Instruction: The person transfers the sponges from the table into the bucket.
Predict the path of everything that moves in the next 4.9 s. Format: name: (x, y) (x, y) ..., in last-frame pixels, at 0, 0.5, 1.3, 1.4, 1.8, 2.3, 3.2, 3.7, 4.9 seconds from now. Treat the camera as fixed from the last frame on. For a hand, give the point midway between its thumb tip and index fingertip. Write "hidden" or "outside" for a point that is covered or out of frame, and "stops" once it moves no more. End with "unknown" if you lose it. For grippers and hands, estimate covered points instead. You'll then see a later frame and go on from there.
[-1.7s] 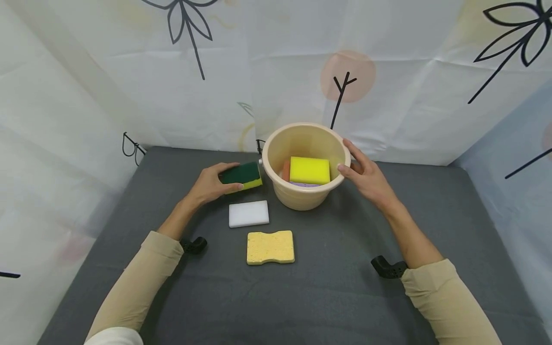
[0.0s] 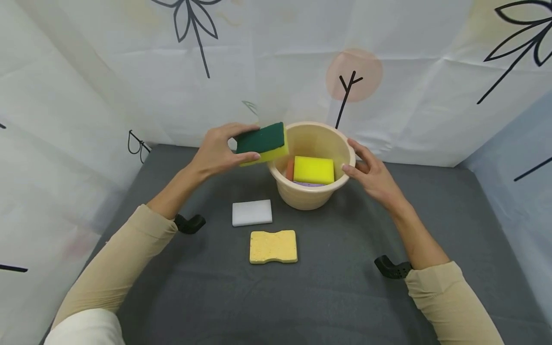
green and yellow scouring sponge: (262, 143) (287, 140) (307, 157) (308, 159) (309, 163) (310, 172) stops
left hand: (258, 143) (284, 141) (309, 158) (310, 160) (312, 165) (307, 163) (262, 167) (250, 190) (251, 213)

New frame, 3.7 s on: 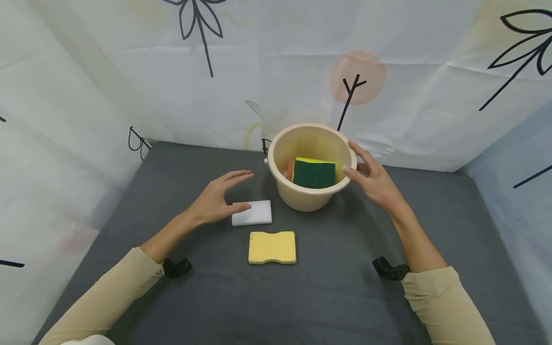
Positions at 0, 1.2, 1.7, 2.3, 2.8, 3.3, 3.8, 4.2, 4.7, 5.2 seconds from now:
white rectangular sponge: (252, 213) (252, 212) (249, 198) (246, 182) (256, 169) (282, 157) (302, 156) (311, 160) (315, 169) (311, 175)
left hand: (251, 191) (251, 213) (247, 202) (243, 186) (254, 172) (277, 162) (301, 157) (309, 162) (313, 171) (304, 170)

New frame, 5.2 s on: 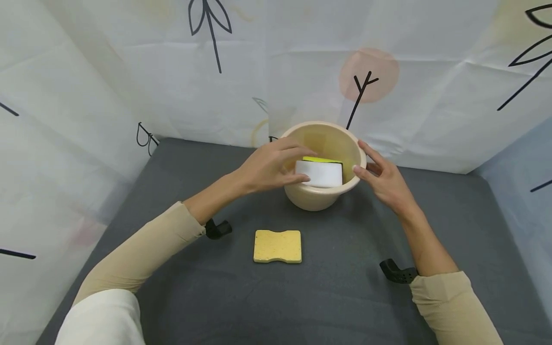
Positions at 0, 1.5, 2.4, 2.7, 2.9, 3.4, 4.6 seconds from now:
pale yellow contoured sponge: (278, 246) (278, 246) (278, 245) (278, 239) (277, 236) (281, 237) (296, 182)
left hand: (312, 169) (279, 234) (281, 247) (281, 241) (280, 237) (285, 238) (296, 182)

